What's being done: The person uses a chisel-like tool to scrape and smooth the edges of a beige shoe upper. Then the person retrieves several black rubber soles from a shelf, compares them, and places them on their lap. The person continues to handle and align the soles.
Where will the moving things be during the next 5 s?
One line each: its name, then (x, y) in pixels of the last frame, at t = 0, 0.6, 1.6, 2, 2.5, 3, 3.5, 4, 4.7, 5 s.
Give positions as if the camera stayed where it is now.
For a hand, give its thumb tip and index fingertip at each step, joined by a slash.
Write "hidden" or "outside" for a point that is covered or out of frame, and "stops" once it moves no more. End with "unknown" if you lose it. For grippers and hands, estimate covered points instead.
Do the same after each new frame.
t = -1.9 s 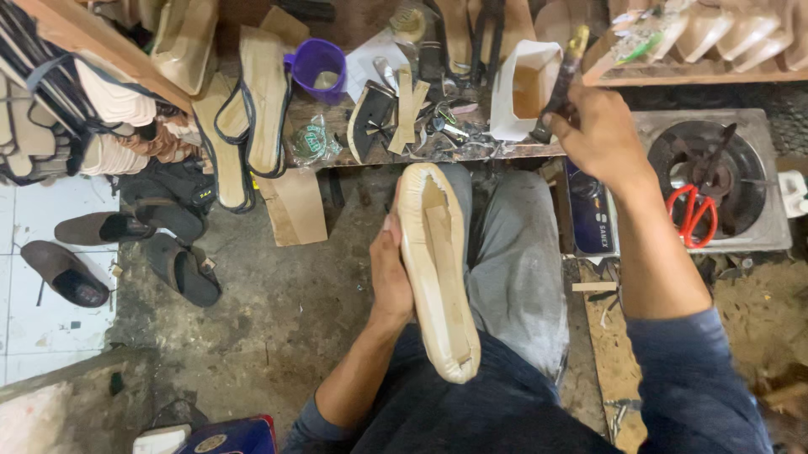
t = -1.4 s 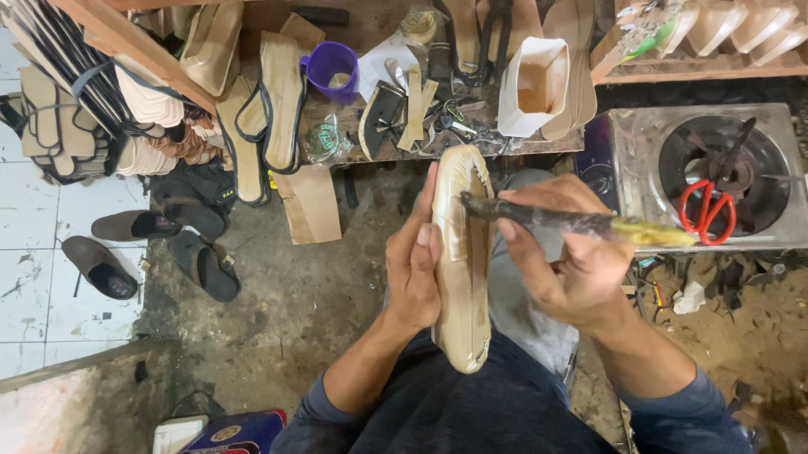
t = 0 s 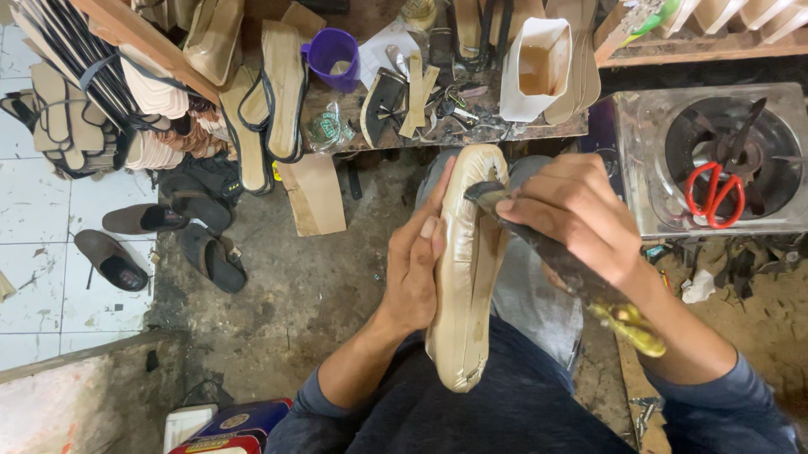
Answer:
beige wrapped wedge shoe base: (467, 269) (467, 272) (462, 271) (457, 268) (458, 256) (453, 229) (470, 235) (469, 247) stops
dark glue brush with yellow handle end: (562, 265) (554, 279) (575, 153) (531, 185) (542, 50) (573, 40) (600, 180) (586, 194) (552, 270) (547, 297)
left hand: (421, 240)/(448, 168) (424, 225)/(454, 168) (432, 224)/(460, 168) (427, 217)/(457, 167) (409, 230)/(469, 204) (415, 209)/(444, 180) (447, 225)/(450, 179) (443, 235)/(453, 187) (435, 226)/(454, 188) (434, 223)/(451, 185)
right hand: (496, 243)/(498, 208) (498, 251)/(500, 222) (520, 213)/(514, 192) (505, 220)/(500, 203) (533, 70)/(546, 56) (551, 78)/(556, 76) (524, 178)/(530, 160) (523, 187)/(523, 171) (508, 246)/(501, 207) (508, 263)/(499, 232)

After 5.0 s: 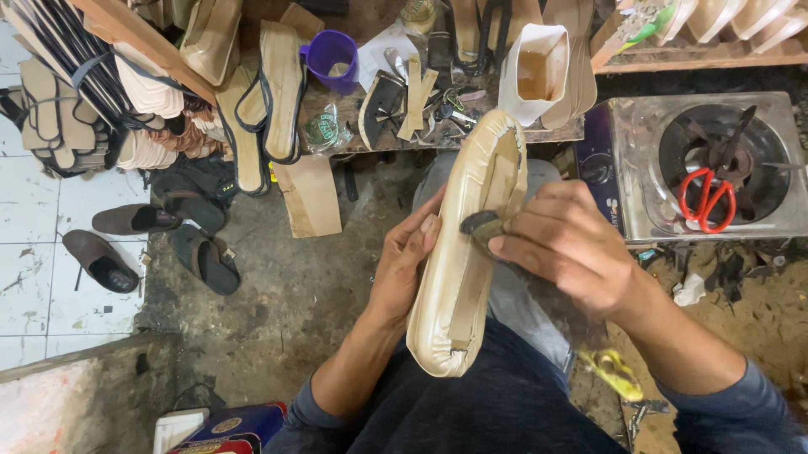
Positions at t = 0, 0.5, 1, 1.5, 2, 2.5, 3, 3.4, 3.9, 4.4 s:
beige wrapped wedge shoe base: (466, 245) (468, 241) (468, 238) (468, 234) (467, 233) (450, 223) (523, 232) (510, 214) (460, 213) (452, 190)
dark glue brush with yellow handle end: (550, 300) (555, 317) (542, 363) (562, 252) (581, 190) (714, 138) (560, 131) (600, 100) (547, 60) (574, 39)
left hand: (435, 225)/(452, 188) (437, 222)/(454, 186) (435, 218)/(454, 183) (433, 225)/(455, 182) (419, 226)/(456, 187) (403, 211)/(444, 200) (425, 348)/(469, 196) (481, 278)/(447, 201) (446, 254)/(409, 205) (447, 230)/(415, 184)
right hand: (512, 266)/(503, 234) (515, 282)/(503, 254) (499, 301)/(493, 285) (517, 226)/(522, 209) (519, 209)/(524, 200) (649, 157)/(649, 132) (608, 160)/(571, 130) (607, 105)/(576, 105) (538, 81)/(552, 70) (559, 81)/(580, 71)

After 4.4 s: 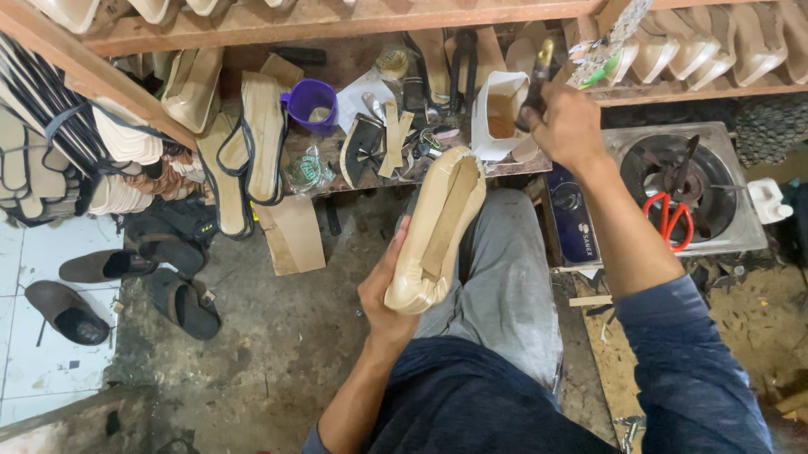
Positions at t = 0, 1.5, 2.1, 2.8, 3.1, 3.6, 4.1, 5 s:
beige wrapped wedge shoe base: (437, 230) (461, 229) (457, 229) (449, 227) (435, 240) (434, 233) (454, 221) (456, 231)
dark glue brush with yellow handle end: (535, 86) (570, 201) (576, 248) (562, 268) (534, 87) (527, 98) (579, 267) (587, 253)
left hand: (434, 267)/(401, 226) (453, 269)/(436, 238) (453, 269)/(434, 236) (447, 263)/(424, 232) (417, 268)/(400, 233) (423, 263)/(408, 230) (449, 254)/(431, 224) (454, 264)/(434, 233)
right hand: (525, 122)/(544, 113) (511, 229)/(509, 214) (510, 263)/(510, 243) (503, 294)/(489, 279) (518, 108)/(526, 98) (522, 120)/(539, 110) (505, 267)/(506, 244) (508, 281)/(510, 258)

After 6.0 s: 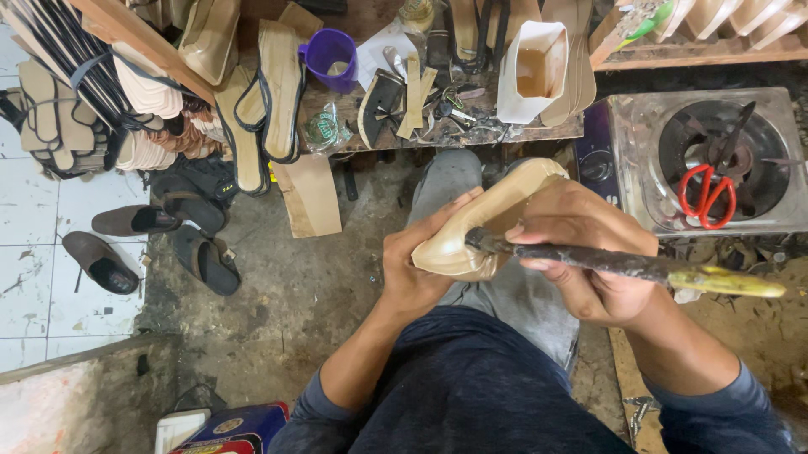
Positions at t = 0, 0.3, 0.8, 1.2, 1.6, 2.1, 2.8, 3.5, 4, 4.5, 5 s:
beige wrapped wedge shoe base: (490, 219) (487, 235) (491, 243) (482, 249) (475, 251) (475, 262) (473, 274) (472, 283) stops
dark glue brush with yellow handle end: (619, 264) (610, 296) (623, 284) (607, 256) (609, 234) (555, 276) (547, 267) (547, 264) (540, 268) (538, 271) (532, 288)
left hand: (480, 251)/(466, 195) (484, 279)/(471, 207) (482, 284)/(477, 222) (450, 257)/(445, 201) (438, 253)/(441, 204) (434, 246)/(445, 200) (432, 227)/(450, 198) (430, 214)/(456, 206) (428, 212)/(457, 211) (427, 210)/(458, 214) (420, 206)/(456, 214)
right hand: (527, 262)/(524, 236) (525, 266)/(521, 246) (524, 255)/(528, 236) (528, 223)/(532, 207) (517, 216)/(528, 194) (491, 229)/(503, 206) (485, 229)/(501, 201) (498, 234)/(502, 195) (502, 241)/(497, 202) (502, 241)/(497, 203) (500, 257)/(491, 222)

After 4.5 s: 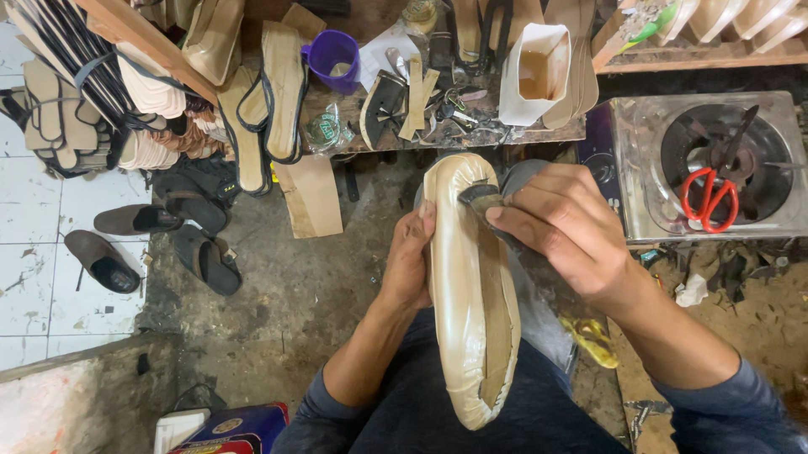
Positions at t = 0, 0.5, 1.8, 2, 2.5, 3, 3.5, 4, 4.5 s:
beige wrapped wedge shoe base: (471, 289) (469, 288) (469, 286) (470, 286) (468, 278) (459, 271) (451, 234) (442, 225) (457, 237)
dark glue brush with yellow handle end: (539, 272) (534, 289) (539, 301) (537, 299) (564, 239) (530, 209) (611, 180) (505, 269) (560, 144)
left hand: (428, 211)/(459, 215) (422, 207)/(458, 215) (421, 205)/(453, 210) (422, 206)/(454, 214) (432, 215)/(456, 195) (413, 204)/(448, 189) (412, 202)/(462, 189) (408, 190)/(454, 184) (427, 204)/(456, 175)
right hand: (503, 242)/(498, 204) (501, 258)/(492, 223) (511, 272)/(497, 235) (503, 269)/(495, 236) (518, 222)/(513, 202) (501, 238)/(488, 221) (536, 198)/(537, 183) (469, 295)/(457, 273) (526, 162)/(528, 148)

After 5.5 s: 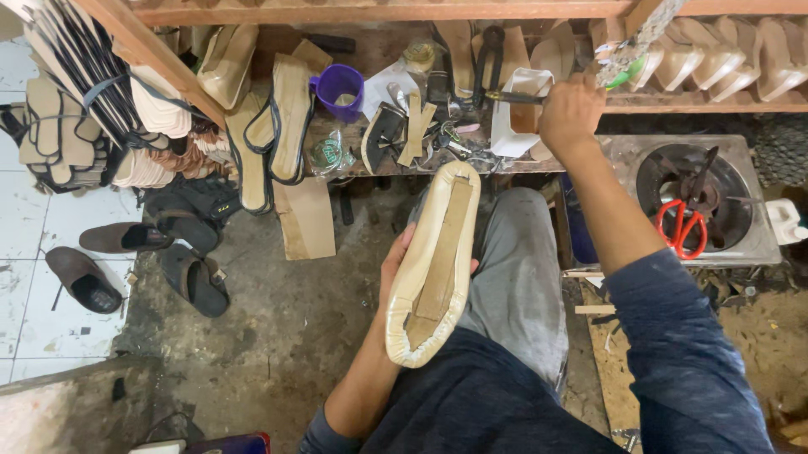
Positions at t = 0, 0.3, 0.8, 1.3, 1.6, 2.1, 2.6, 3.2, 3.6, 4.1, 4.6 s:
beige wrapped wedge shoe base: (434, 265) (437, 266) (447, 273) (451, 278) (462, 282) (474, 300) (525, 346) (540, 355) (588, 308) (594, 261) (580, 236)
left hand: (408, 229)/(453, 225) (411, 230)/(450, 223) (421, 236)/(464, 228) (428, 242)/(470, 236) (429, 251)/(484, 241) (414, 259)/(456, 236) (485, 309)/(554, 282) (506, 319)/(574, 299) (563, 253)/(603, 232) (564, 201)/(611, 196) (533, 201)/(558, 186)
right hand: (549, 113)/(554, 103) (545, 106)/(555, 99) (560, 96)/(577, 64) (528, 145)/(522, 113) (529, 268)/(524, 227) (495, 383)/(542, 318) (529, 436)/(580, 387) (566, 427)/(547, 365) (608, 394)/(617, 338) (558, 344)/(634, 300) (548, 323)/(600, 286)

